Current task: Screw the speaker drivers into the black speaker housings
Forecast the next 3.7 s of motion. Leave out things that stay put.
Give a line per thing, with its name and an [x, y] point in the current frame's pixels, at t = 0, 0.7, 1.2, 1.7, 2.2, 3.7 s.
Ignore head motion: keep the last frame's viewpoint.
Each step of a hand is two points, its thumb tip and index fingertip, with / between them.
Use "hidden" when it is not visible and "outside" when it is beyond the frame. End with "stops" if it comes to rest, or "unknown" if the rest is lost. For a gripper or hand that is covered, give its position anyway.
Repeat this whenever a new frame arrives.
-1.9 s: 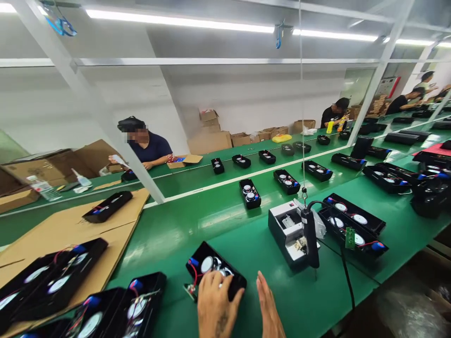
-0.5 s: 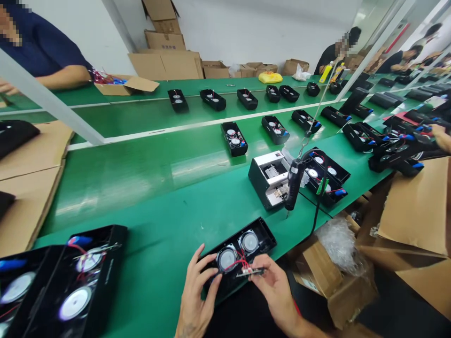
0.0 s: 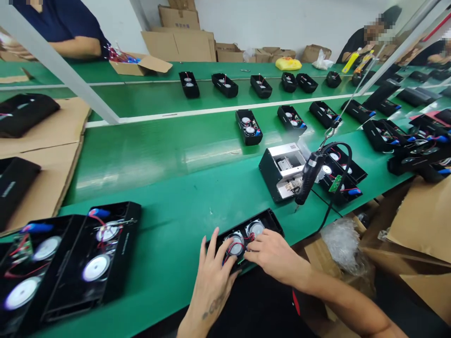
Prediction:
black speaker housing with two drivers: [247, 239] [246, 235] [246, 224] [247, 225] [247, 236] [246, 230]
black corded electric screwdriver: [309, 177] [309, 177] [309, 177] [309, 177] [309, 177] [314, 163]
left hand: [231, 265]/[236, 257] [234, 258]/[241, 251] [236, 249]/[229, 246] [237, 252]/[235, 246] [237, 256]/[236, 257] [234, 247]/[236, 248]
right hand: [250, 258]/[249, 260] [250, 255]/[243, 255] [243, 245]/[230, 237] [243, 245]/[236, 241] [258, 248]/[254, 243] [292, 171]/[300, 166]

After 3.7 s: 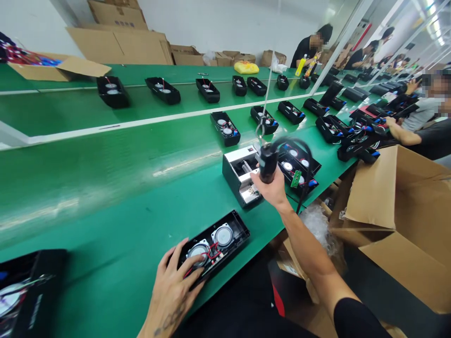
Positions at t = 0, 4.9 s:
black corded electric screwdriver: [268, 167] [270, 195]
right hand: [249, 178]/[256, 171] [258, 208]/[269, 189]

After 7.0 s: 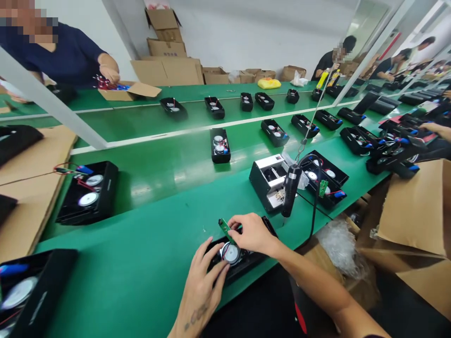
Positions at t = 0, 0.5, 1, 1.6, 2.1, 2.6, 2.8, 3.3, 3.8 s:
black speaker housing with two drivers: [241, 251] [243, 250] [241, 249] [243, 236] [243, 233] [244, 246] [244, 248] [242, 234] [241, 234]
black corded electric screwdriver: [290, 190] [290, 190] [290, 190] [290, 190] [290, 190] [290, 190] [288, 187] [332, 179] [317, 192]
left hand: [222, 264]/[229, 260] [234, 275]/[233, 265] [234, 274]/[241, 263] [235, 254]/[225, 257] [235, 255]/[225, 256] [234, 266]/[231, 267] [235, 273]/[232, 273] [231, 252]/[232, 256] [231, 252]/[231, 255]
right hand: [228, 234]/[225, 232] [253, 265]/[248, 269] [252, 271]/[247, 275] [240, 252]/[228, 244] [238, 254]/[225, 245] [264, 220]/[264, 210] [283, 195]/[290, 187] [305, 176]/[314, 174] [290, 194]/[296, 187]

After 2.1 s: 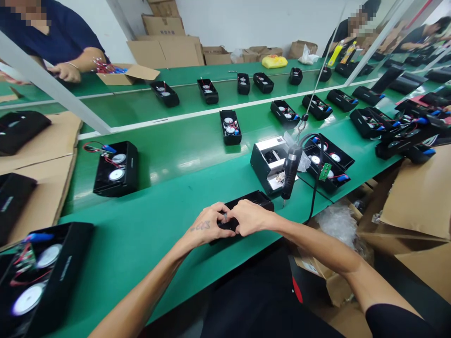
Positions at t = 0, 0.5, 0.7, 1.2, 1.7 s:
black speaker housing with two drivers: [242, 212] [243, 224] [243, 227] [240, 214] [240, 214]
black corded electric screwdriver: [290, 171] [290, 171] [288, 169] [333, 158] [315, 170]
left hand: [234, 232]/[224, 232] [234, 242]/[230, 243] [234, 248]/[231, 248] [230, 229]/[231, 233] [231, 230]/[230, 232]
right hand: [237, 231]/[224, 223] [262, 200]/[261, 190] [282, 177]/[290, 170] [305, 156]/[315, 154] [288, 173]/[294, 167]

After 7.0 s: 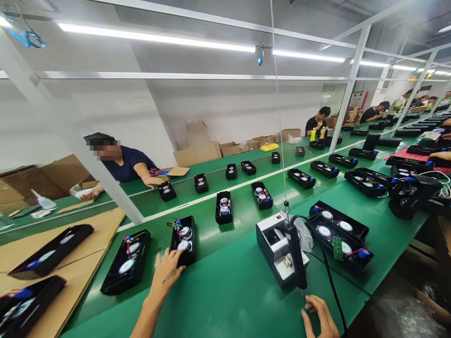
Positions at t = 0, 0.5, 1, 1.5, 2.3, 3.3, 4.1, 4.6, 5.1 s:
black speaker housing with two drivers: [183, 240] [210, 297] [247, 335] outside outside [251, 316] [252, 337] [251, 333] [253, 322]
black corded electric screwdriver: [296, 255] [296, 255] [296, 255] [296, 255] [296, 255] [296, 255] [302, 249] [321, 238] [314, 269]
left hand: [187, 258]/[186, 251] [225, 320]/[227, 308] outside outside outside outside outside outside outside
right hand: [308, 307]/[305, 298] outside/[250, 310] outside/[264, 300] outside/[221, 329] outside outside/[241, 337] [294, 257]/[303, 250] [296, 234]/[306, 234] [285, 270]/[292, 264]

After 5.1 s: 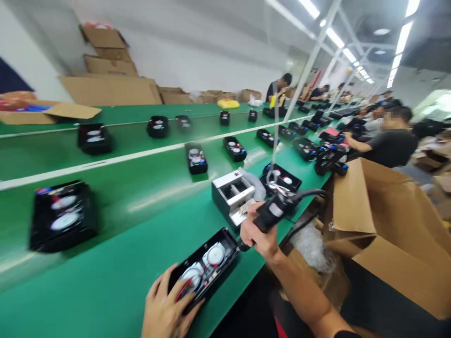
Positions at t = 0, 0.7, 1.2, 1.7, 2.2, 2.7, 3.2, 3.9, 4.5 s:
black speaker housing with two drivers: [204, 269] [206, 269] [207, 268] [199, 277] [186, 284] stops
black corded electric screwdriver: [268, 216] [214, 271] [214, 285] [243, 227] [261, 190] [251, 240] [243, 245] [242, 246] [278, 227]
left hand: [195, 297]/[195, 297] [201, 295]/[205, 289] [197, 295]/[205, 281] [186, 305]/[188, 305] [207, 293]/[205, 280] [204, 290]/[205, 280] [203, 291]/[206, 279] [205, 290]/[206, 277] [209, 281]/[212, 281]
right hand: [241, 221]/[247, 215] [177, 298]/[188, 277] [175, 316]/[181, 300] unknown

